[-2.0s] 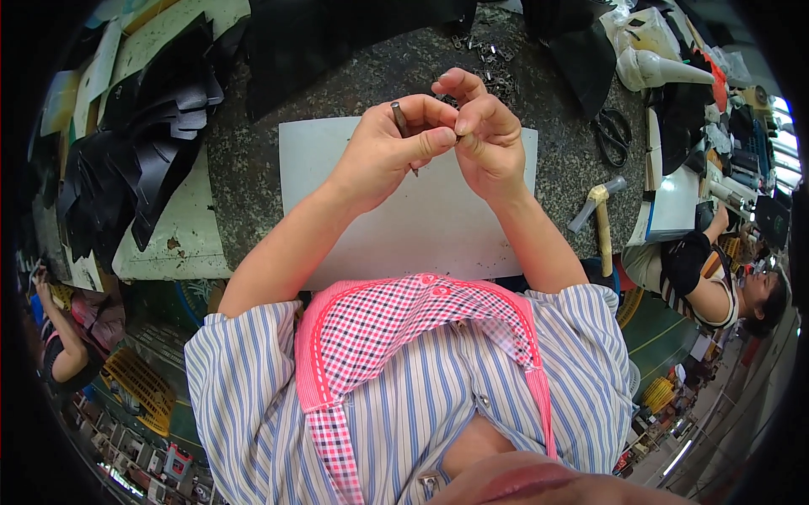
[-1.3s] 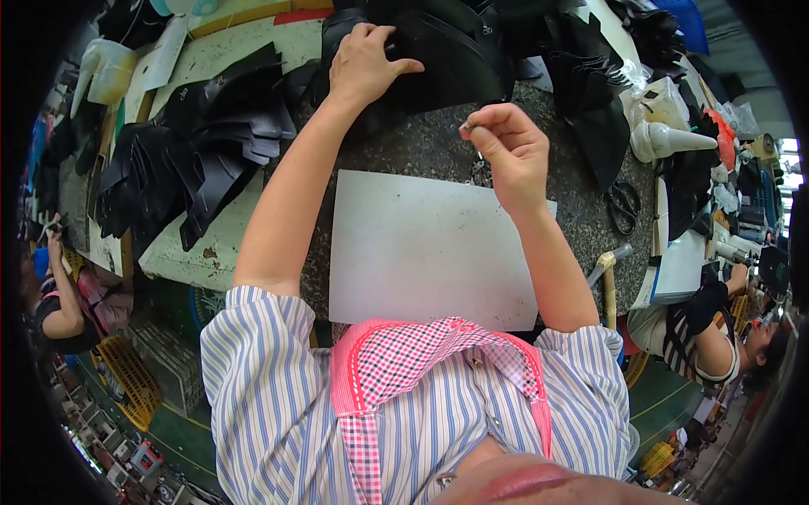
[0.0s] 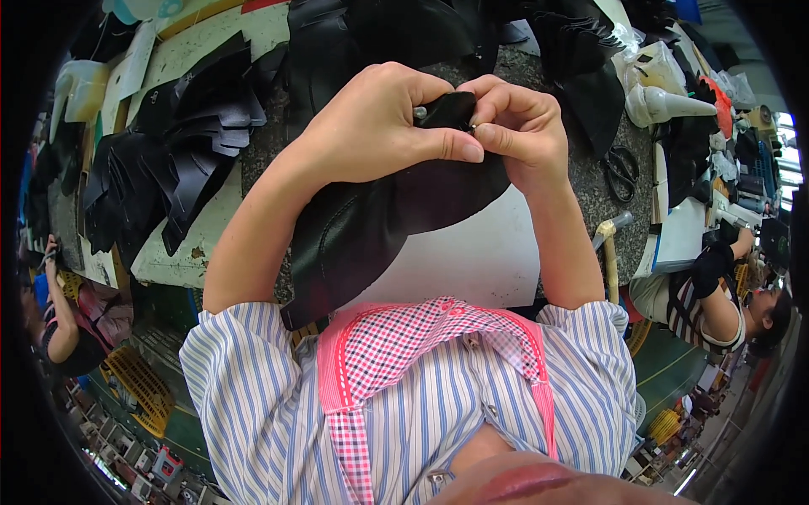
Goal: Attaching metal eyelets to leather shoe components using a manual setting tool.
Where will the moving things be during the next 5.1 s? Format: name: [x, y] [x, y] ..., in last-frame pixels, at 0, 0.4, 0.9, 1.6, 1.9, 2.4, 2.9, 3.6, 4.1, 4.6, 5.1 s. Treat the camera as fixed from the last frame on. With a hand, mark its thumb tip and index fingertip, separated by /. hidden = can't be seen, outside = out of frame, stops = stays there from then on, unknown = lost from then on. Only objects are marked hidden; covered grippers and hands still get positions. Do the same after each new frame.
slim metal setting tool: [420, 112] [420, 124] [423, 140] hidden hidden hidden hidden hidden hidden [393, 183] [405, 164]
black leather shoe upper: [398, 202] [397, 200] [400, 215] [398, 213] [401, 214] [375, 222] [182, 122] [182, 101] [206, 102] stops
small metal eyelet: [473, 126] [463, 134] [460, 139] [459, 153] [456, 157] hidden hidden hidden hidden hidden hidden
small metal eyelet: hidden hidden hidden hidden hidden hidden hidden hidden [467, 163] [450, 166] [448, 177]
left hand: [456, 162]/[439, 131] [456, 160]/[436, 126] [458, 168]/[430, 141] [437, 166]/[433, 162] [428, 161]/[438, 150] [432, 146]/[419, 128] [165, 72]/[164, 62] [173, 177]/[183, 155] [376, 180]/[378, 118] [450, 188]/[449, 161] [446, 164]/[443, 176]
right hand: [475, 134]/[477, 126] [463, 134]/[471, 124] [462, 141]/[463, 132] [469, 156]/[478, 152] [464, 174]/[479, 168] [447, 136]/[460, 124] [439, 59]/[451, 20] [465, 121]/[469, 107] [476, 160]/[478, 153] [459, 178]/[459, 157] [453, 179]/[455, 169]

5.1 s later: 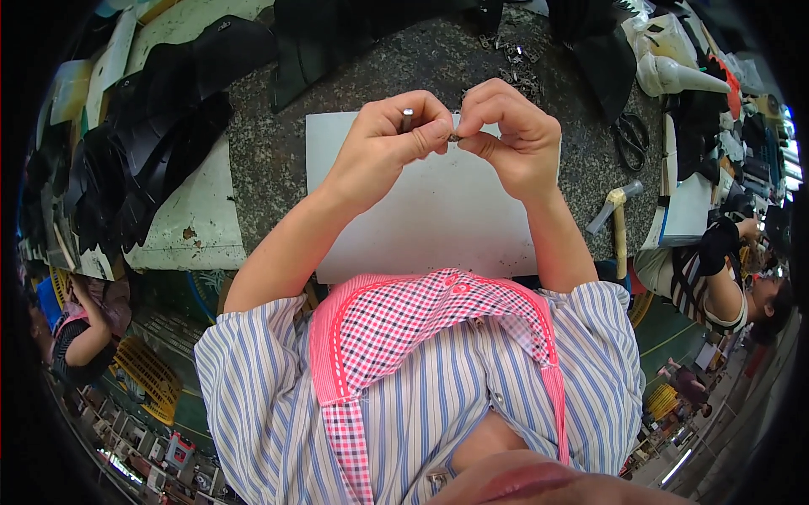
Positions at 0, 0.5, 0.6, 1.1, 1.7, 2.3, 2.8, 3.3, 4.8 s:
slim metal setting tool: [406, 122] [410, 122] [415, 129] [365, 3] [405, 37] [411, 57] [432, 124] [397, 126] [425, 120]
black leather shoe upper: hidden hidden [363, 10] [363, 10] [389, 143] [384, 159] [399, 176] [397, 161] [186, 60]
small metal eyelet: [454, 136] [457, 141] [457, 145] [465, 81] [448, 56] [454, 85] [463, 99] hidden hidden
left hand: [452, 122]/[448, 136] [458, 134]/[465, 130] [458, 138]/[464, 139] [410, 19]/outside [421, 95]/[429, 43] [430, 110]/[431, 63] [447, 118]/[440, 97] [425, 126]/[424, 108] [454, 116]/[451, 95]
right hand: [459, 139]/[462, 128] [456, 145]/[465, 136] [456, 146]/[464, 137] [462, 94]/[466, 87] [455, 63]/[465, 43] [461, 88]/[470, 72] [462, 111]/[462, 70] [460, 127]/[471, 121] [516, 66]/[512, 62]

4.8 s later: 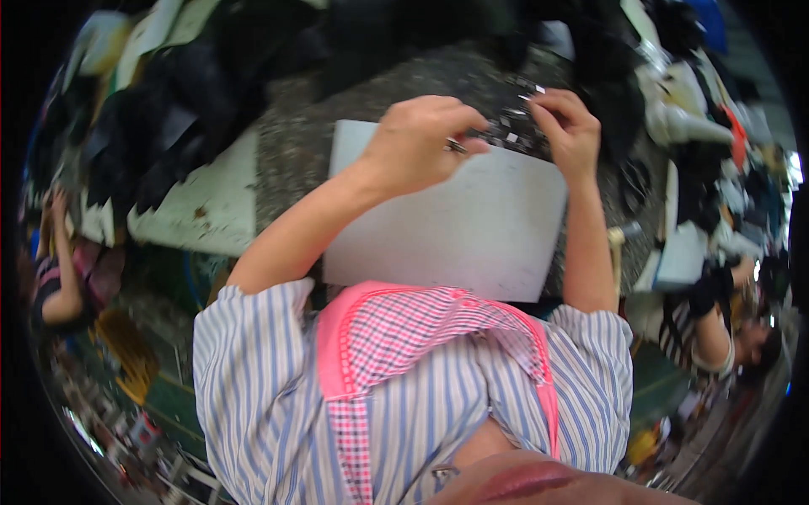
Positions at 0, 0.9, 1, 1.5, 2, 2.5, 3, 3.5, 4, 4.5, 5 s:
slim metal setting tool: [455, 146] [467, 145] [463, 160] [463, 150] [430, 13] [451, 53] [459, 90] [460, 144] [360, 74] [274, 30] [409, 99]
black leather shoe upper: hidden hidden hidden [416, 34] [416, 34] [430, 142] [430, 167] [433, 182] [421, 172] [335, 69] [248, 42]
small metal eyelet: [527, 98] [504, 161] [501, 166] [509, 165] [516, 113] [500, 75] [503, 110] [502, 123] hidden hidden hidden
left hand: [481, 147]/[482, 128] [500, 151]/[495, 159] [501, 154]/[498, 166] [505, 166]/[511, 159] [463, 32]/[449, 9] [471, 91]/[476, 57] [471, 130]/[481, 100] [484, 142]/[473, 130] [459, 145]/[466, 135] [324, 35]/[301, 27] [446, 99]/[445, 74]
right hand: [541, 111]/[539, 107] [507, 164]/[514, 161] [506, 167]/[512, 164] [503, 172]/[515, 163] [517, 120]/[522, 114] [507, 80]/[521, 72] [508, 114]/[518, 104] [498, 131]/[504, 111] [492, 161]/[509, 149] [506, 117]/[514, 92] [515, 124]/[513, 117]

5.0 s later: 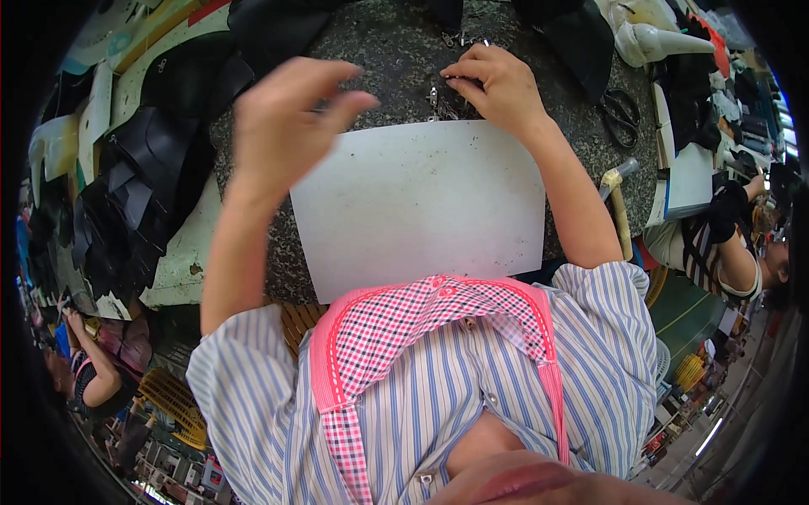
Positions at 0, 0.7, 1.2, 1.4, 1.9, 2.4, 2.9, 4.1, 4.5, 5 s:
slim metal setting tool: [320, 109] [399, 116] [390, 145] [396, 150] [367, 127] outside hidden [378, 89] [374, 143] [366, 145]
black leather shoe upper: hidden hidden hidden hidden outside outside [328, 31] [373, 161] [396, 165] [402, 175]
black leather shoe upper: hidden hidden hidden hidden hidden hidden [301, 85] [264, 86] stops
small metal eyelet: [446, 77] [447, 108] [441, 133] [438, 145] [431, 119] [441, 75] [424, 74] [431, 99] [424, 109] hidden
left hand: [360, 91]/[348, 65] [444, 117]/[438, 108] [434, 125]/[432, 131] [436, 130]/[439, 137] [431, 120]/[430, 117] outside [301, 14]/outside [407, 108]/[406, 95] [403, 120]/[406, 109] [399, 135]/[402, 120]
right hand: [457, 83]/[452, 75] [460, 117]/[454, 95] [449, 132]/[455, 128] [447, 140]/[453, 135] [433, 124]/[440, 121] [442, 80]/[445, 61] [427, 84]/[434, 69] [436, 100]/[440, 54] [441, 123]/[456, 109] [443, 150]/[461, 140]

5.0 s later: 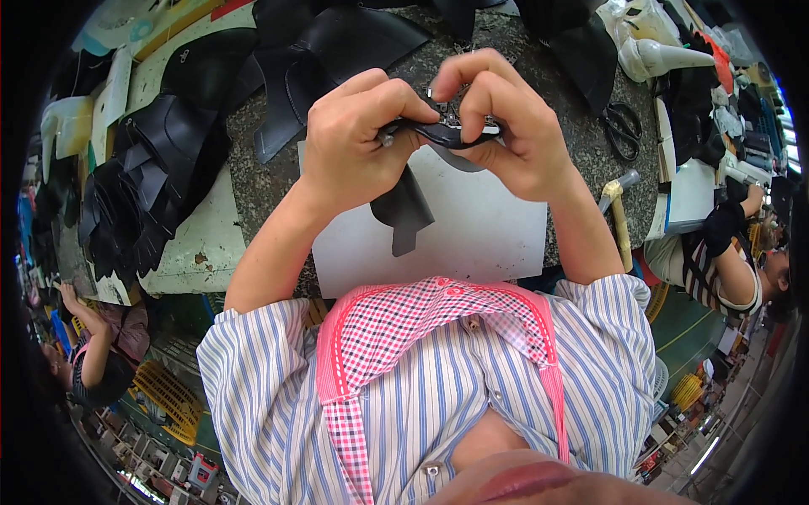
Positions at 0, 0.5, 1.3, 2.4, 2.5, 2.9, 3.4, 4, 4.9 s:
slim metal setting tool: [386, 139] [207, 32] [385, 112] [419, 141] [418, 139] [398, 141] [387, 108] [370, 57] [386, 69]
black leather shoe upper: [417, 170] [306, 64] [178, 97] stops
black leather shoe upper: [329, 57] [329, 57] [329, 57] [329, 57] [329, 57] [329, 57] [329, 80] [385, 124] [387, 134]
small metal eyelet: hidden hidden [436, 110] [451, 149] [450, 150] [432, 131] [418, 123] [424, 88] [420, 101]
left hand: [416, 133]/[422, 118] [253, 43]/[247, 27] [432, 120]/[423, 108] [446, 149]/[452, 148] [446, 150]/[455, 145] [420, 128]/[422, 122] [328, 60]/[312, 30] [404, 119]/[400, 85] [400, 122]/[388, 87]
right hand: [457, 149]/[475, 139] [455, 72]/[458, 43] [445, 108]/[442, 98] [449, 164]/[453, 148] [449, 162]/[453, 146] [434, 142]/[441, 131] [423, 130]/[423, 114] [426, 98]/[437, 78] [423, 111]/[432, 94]

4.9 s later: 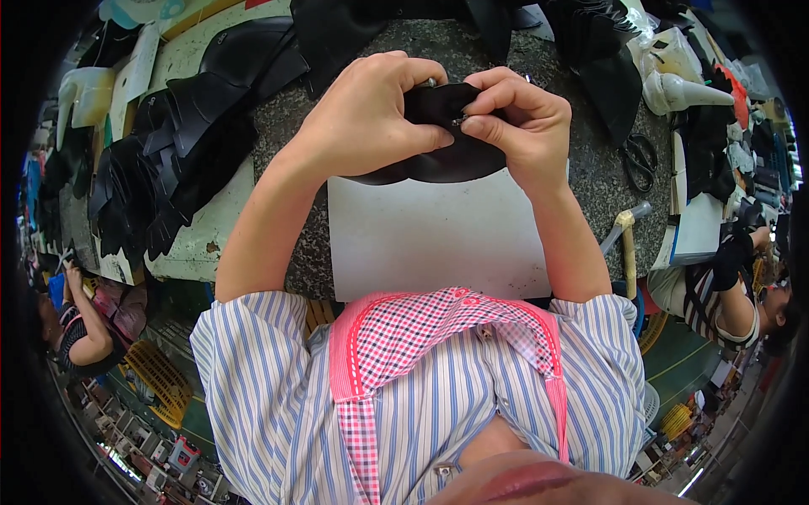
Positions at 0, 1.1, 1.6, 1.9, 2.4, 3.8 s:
slim metal setting tool: [429, 83] [412, 178] [408, 160] hidden hidden hidden
black leather shoe upper: [427, 149] [432, 181] [415, 186] [198, 82] [195, 101] [195, 101]
small metal eyelet: [459, 120] [455, 149] [451, 136] hidden hidden hidden
thin stack of black leather uppers: hidden hidden [356, 9] outside [419, 32] [469, 72]
thick stack of black leather uppers: [603, 66] [603, 66] [603, 66] [603, 66] [603, 66] [689, 61]
left hand: [437, 138]/[428, 101] [418, 159]/[437, 145] [439, 151]/[425, 135] [184, 21]/[166, 24] [358, 57]/outside [460, 165]/[462, 97]
right hand: [461, 130]/[471, 114] [470, 166]/[481, 158] [454, 150]/[476, 136] outside [457, 17]/[457, 1] unknown

